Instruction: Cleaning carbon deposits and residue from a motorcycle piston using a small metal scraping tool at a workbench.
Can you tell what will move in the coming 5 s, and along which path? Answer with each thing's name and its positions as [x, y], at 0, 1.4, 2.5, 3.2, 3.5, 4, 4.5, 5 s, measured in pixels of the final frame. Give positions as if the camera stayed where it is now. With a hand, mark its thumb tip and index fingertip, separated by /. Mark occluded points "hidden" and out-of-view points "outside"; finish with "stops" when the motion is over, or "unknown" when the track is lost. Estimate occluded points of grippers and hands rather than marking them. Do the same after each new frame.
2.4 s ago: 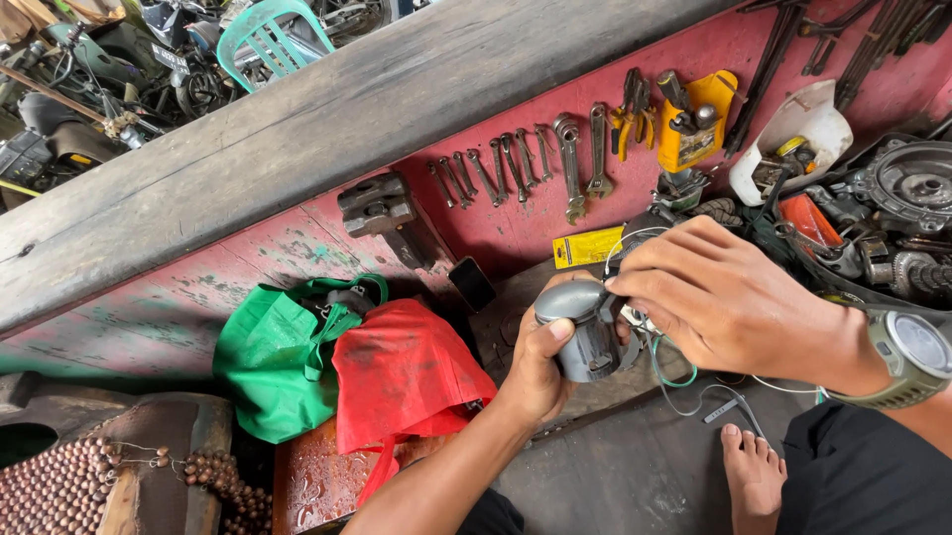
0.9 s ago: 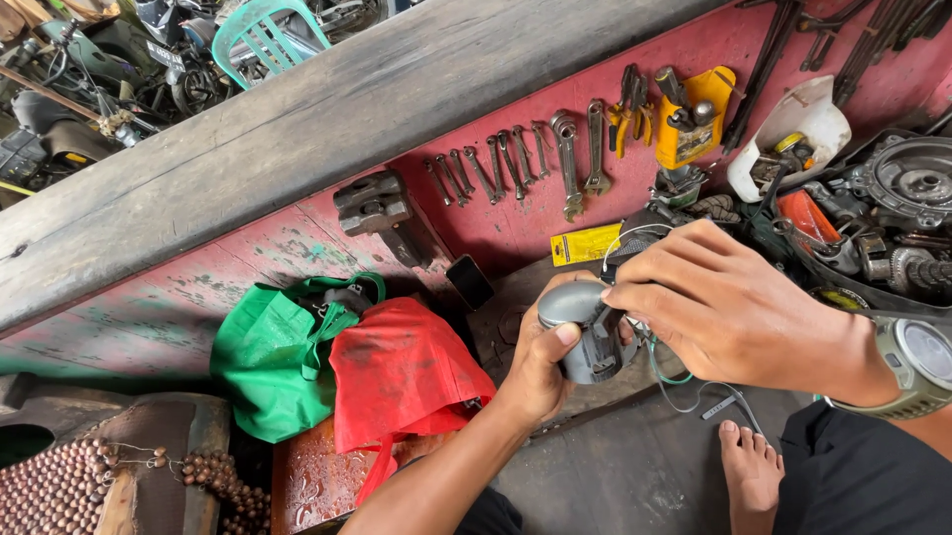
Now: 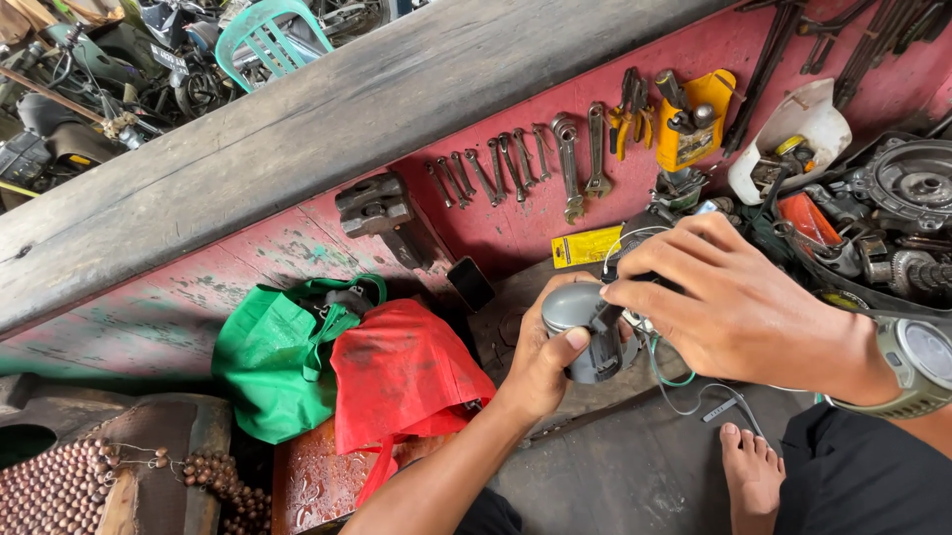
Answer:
thin blue metal scraper blade: [613, 303] [648, 269] [634, 273] [634, 275] [643, 265] [638, 271] [649, 251] [644, 262]
left hand: [584, 330]/[599, 288] [632, 346]/[606, 283] [633, 338]/[606, 284] [631, 341]/[606, 280] [632, 336]/[606, 285] [635, 346]/[606, 284] stops
right hand: [638, 296]/[612, 294] [659, 302]/[612, 297] [645, 322]/[604, 307] [639, 331]/[604, 320] [648, 324]/[609, 307] [639, 337]/[607, 322] [648, 317]/[611, 302] [642, 332]/[606, 315]

